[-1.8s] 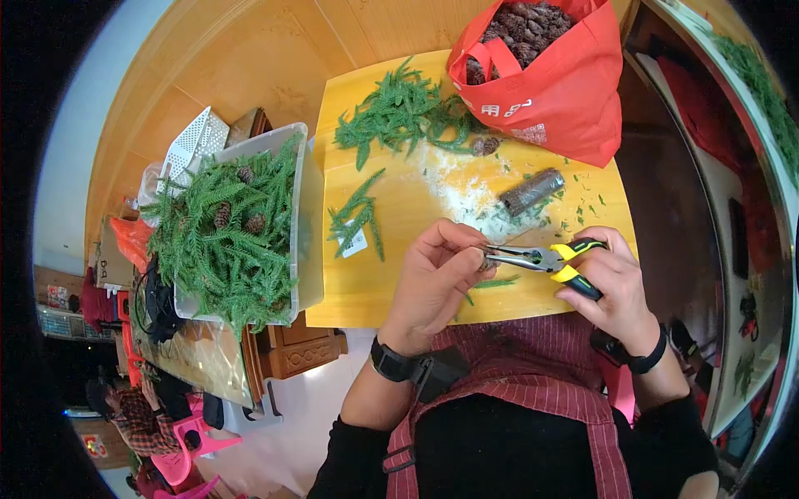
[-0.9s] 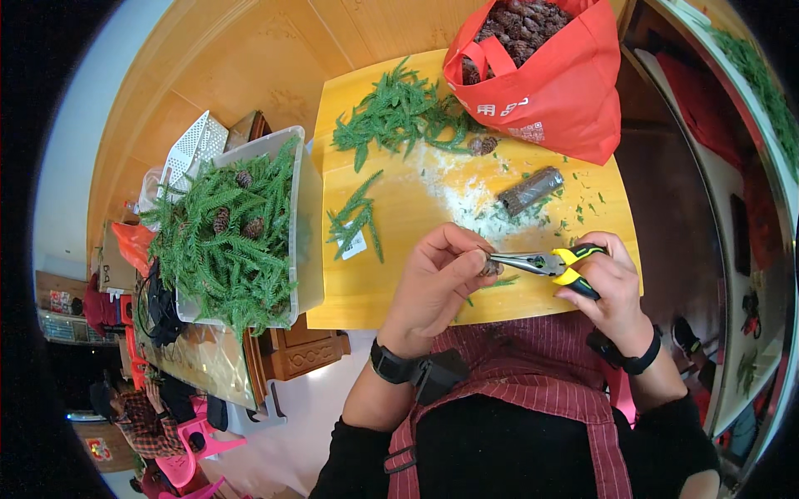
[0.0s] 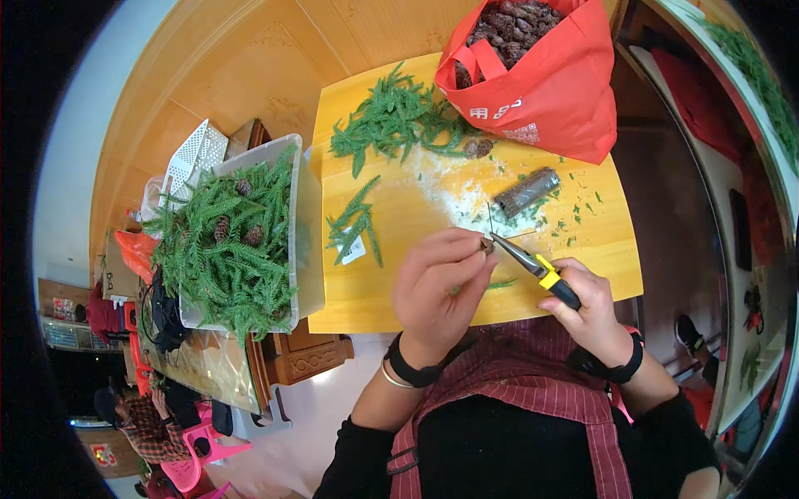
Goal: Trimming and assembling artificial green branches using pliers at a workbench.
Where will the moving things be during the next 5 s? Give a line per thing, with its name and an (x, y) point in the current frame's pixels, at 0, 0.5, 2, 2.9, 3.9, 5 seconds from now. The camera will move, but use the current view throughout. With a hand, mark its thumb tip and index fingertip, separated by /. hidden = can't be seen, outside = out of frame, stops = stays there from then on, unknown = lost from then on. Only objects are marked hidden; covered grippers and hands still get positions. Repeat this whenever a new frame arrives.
yellow and black needle-nose pliers: (541, 269) (548, 264) (588, 239) stops
small wired pine cone: (486, 246) (489, 243) (488, 256) (541, 249) (535, 265) (529, 271)
artificial green fir sprig: (498, 286) (498, 286) (498, 286) (481, 250) (493, 268) (496, 245)
left hand: (477, 254)/(474, 253) (484, 254)/(475, 231) (492, 274)/(480, 248) (480, 266)/(485, 256) (508, 285)/(501, 249) (479, 249)/(474, 225)
right hand: (537, 309)/(556, 290) (545, 301)/(564, 283) (583, 277)/(583, 245) (540, 246)/(526, 236) (530, 274)/(517, 257) (520, 292)/(519, 257)

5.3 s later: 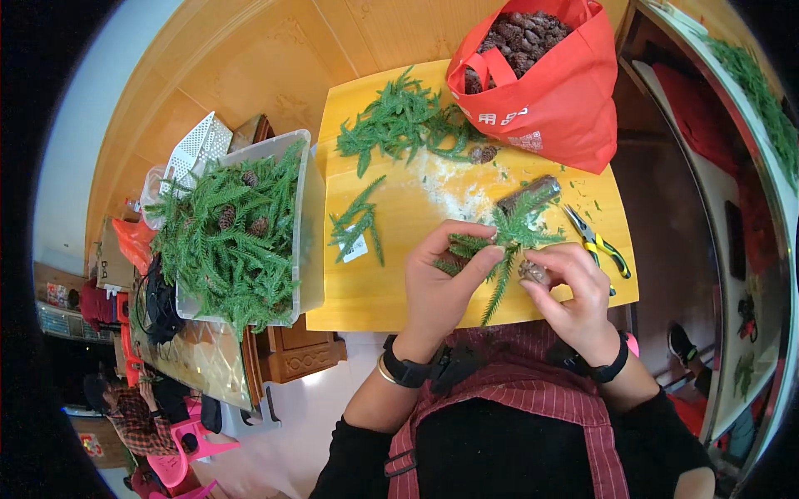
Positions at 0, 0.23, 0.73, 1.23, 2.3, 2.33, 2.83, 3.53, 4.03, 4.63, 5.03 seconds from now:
artificial green fir sprig: (504, 242) (505, 245) (509, 249) (516, 254) (524, 271) (528, 271) (518, 292) (509, 292) (514, 293) (514, 278) (513, 261)
left hand: (494, 253)/(488, 228) (502, 257)/(493, 233) (497, 249)/(488, 235) (507, 257)/(504, 242) (524, 294)/(512, 282) (525, 296)/(514, 283) (521, 306)/(514, 293) (525, 307)/(518, 296) (520, 304)/(515, 292) (527, 289)/(521, 279) (512, 278)/(504, 264)
right hand: (529, 284)/(532, 257) (534, 282)/(539, 255) (526, 279)/(537, 253) (522, 279)/(543, 257) (566, 247)/(569, 215) (555, 253)/(556, 221) (543, 291)/(542, 278) (531, 297)/(543, 260) (536, 292)/(542, 274) (540, 272)/(546, 268) (553, 265)/(559, 241)

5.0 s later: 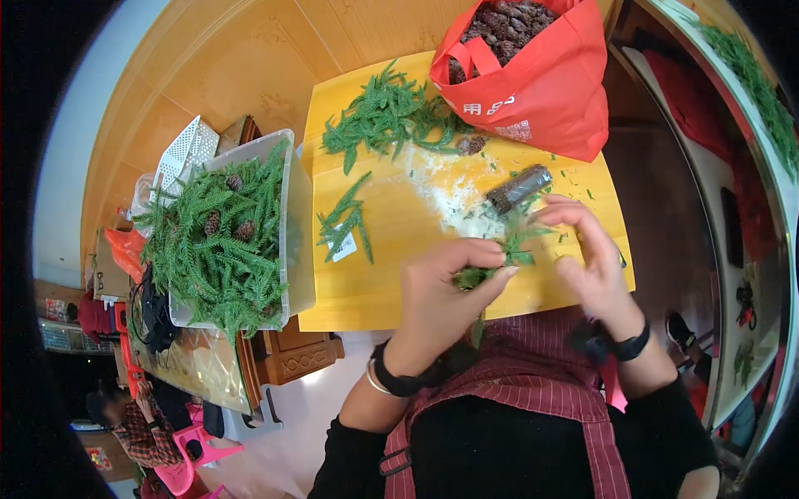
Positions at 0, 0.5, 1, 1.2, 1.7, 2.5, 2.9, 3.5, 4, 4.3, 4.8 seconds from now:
yellow and black needle-nose pliers: (590, 235) (590, 237) (598, 285) (592, 286) (582, 294) (582, 256) (583, 271) (585, 270) (583, 265) (584, 271) (584, 262)
small wired pine cone: hidden (502, 307) (497, 332) (496, 337) (498, 342) (504, 335) (507, 331) (510, 323) (505, 314) (507, 329) (512, 310)
artificial green fir sprig: (506, 256) (507, 290) (510, 314) (509, 319) (511, 323) (499, 231) (513, 314) (514, 308) (513, 303) (517, 313) (518, 294)
left hand: (505, 273)/(497, 259) (497, 302)/(486, 275) (497, 327)/(489, 294) (497, 333)/(491, 300) (500, 338)/(498, 306) (504, 269)/(494, 257) (505, 321)/(497, 288) (510, 315)/(498, 289) (504, 303)/(495, 277) (502, 320)/(498, 290) (508, 296)/(502, 275)
right hand: (547, 258)/(553, 233) (609, 261)/(608, 238) (616, 322)/(626, 294) (611, 318)/(620, 291) (599, 314)/(613, 298) (604, 283)/(620, 274) (604, 290)/(615, 275) (599, 288)/(622, 275) (600, 287)/(615, 274) stops

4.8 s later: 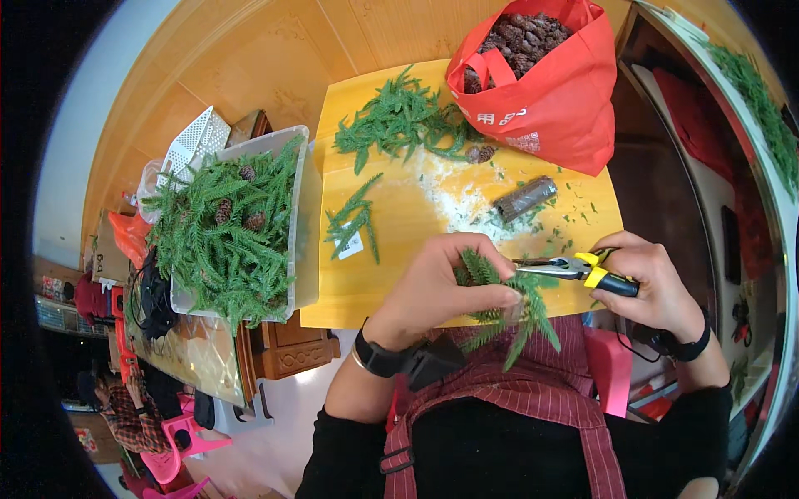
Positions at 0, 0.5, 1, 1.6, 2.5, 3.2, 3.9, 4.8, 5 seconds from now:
small wired pine cone: (512, 312) (509, 318) (506, 323) (512, 317) (510, 331) (502, 340) (504, 309) (503, 292) (502, 288)
artificial green fir sprig: (518, 297) (504, 264) (516, 308) (518, 300) (519, 317) (514, 326) (516, 303) (502, 263) (511, 278)
left hand: (509, 299)/(504, 278) (505, 281)/(498, 269) (503, 313)/(502, 284) (508, 302)/(511, 279) (506, 318)/(514, 288) (498, 324)/(511, 292) (503, 297)/(509, 267) (501, 265)/(505, 250) (500, 271)/(505, 255)
right hand: (597, 293)/(612, 283) (597, 291)/(618, 283) (592, 293)/(602, 281) (592, 294)/(611, 283) (589, 303)/(604, 286) (588, 299)/(599, 287) (589, 301)/(606, 287) (587, 290)/(603, 278) (586, 298)/(590, 286)

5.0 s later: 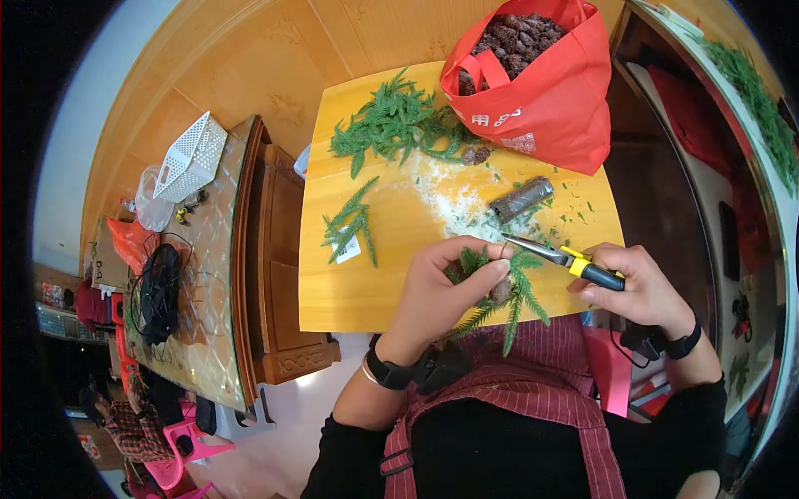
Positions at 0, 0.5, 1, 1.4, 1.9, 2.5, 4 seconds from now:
yellow and black needle-nose pliers: (571, 261) (558, 255) (549, 254) (545, 250) (582, 259) (574, 264) (589, 275)
artificial green fir sprig: (509, 279) (517, 284) (518, 285) (513, 286) (500, 270) (505, 274) (486, 263)
left hand: (499, 272)/(503, 256) (512, 276)/(516, 263) (517, 277)/(518, 272) (510, 276)/(513, 267) (493, 273)/(494, 251) (498, 282)/(498, 266) (485, 284)/(486, 266)
right hand: (585, 298)/(589, 286) (570, 292)/(562, 282) (559, 287)/(556, 283) (555, 280)/(568, 276) (597, 296)/(603, 286) (589, 303)/(617, 281) (619, 323)/(615, 298)

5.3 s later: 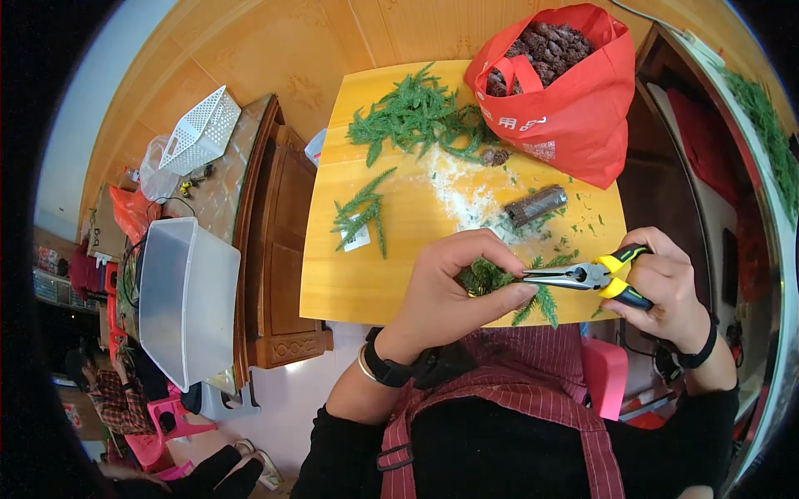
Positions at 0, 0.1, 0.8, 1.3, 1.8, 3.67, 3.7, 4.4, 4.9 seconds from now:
yellow and black needle-nose pliers: (598, 276) (597, 277) (596, 276) (596, 278) (595, 271) (565, 274) stops
small wired pine cone: hidden hidden hidden hidden hidden (234, 238) (199, 243) hidden hidden
artificial green fir sprig: (511, 283) (510, 283) (516, 288) (514, 286) (513, 284) (230, 216) (201, 232) (181, 289) hidden
translucent plastic bin: (186, 301) (186, 301) (186, 301) (186, 301) (186, 301) (186, 301) (186, 301) (185, 288) (210, 232)
right hand: (604, 306)/(627, 285) (603, 307)/(625, 286) (601, 315)/(623, 284) (603, 306)/(626, 285) (599, 304)/(621, 279) (598, 304)/(598, 286) (598, 302)/(599, 285) (609, 311)/(609, 292) (604, 321)/(609, 302)

